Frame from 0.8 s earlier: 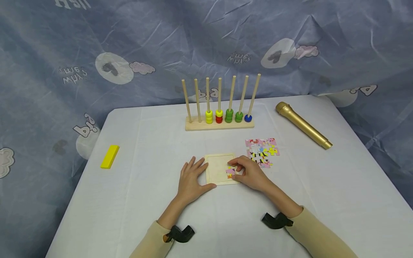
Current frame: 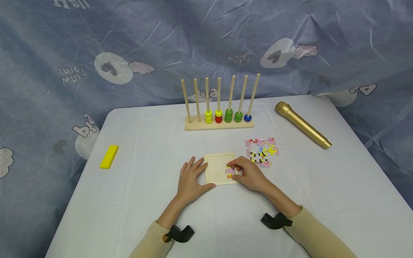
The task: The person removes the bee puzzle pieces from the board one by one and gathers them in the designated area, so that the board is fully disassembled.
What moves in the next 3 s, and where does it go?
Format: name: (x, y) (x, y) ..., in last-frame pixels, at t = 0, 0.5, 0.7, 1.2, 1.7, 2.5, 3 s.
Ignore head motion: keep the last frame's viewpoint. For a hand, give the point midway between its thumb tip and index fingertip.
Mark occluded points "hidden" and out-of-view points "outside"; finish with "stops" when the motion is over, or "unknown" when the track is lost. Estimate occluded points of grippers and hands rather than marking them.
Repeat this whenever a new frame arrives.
pink bee puzzle corner piece: (230, 172) (230, 172) (230, 172) (231, 171) (258, 154) (276, 160) (275, 160)
right hand: (234, 172) (234, 173) (234, 172) (236, 169) (264, 153) (284, 158) (283, 159)

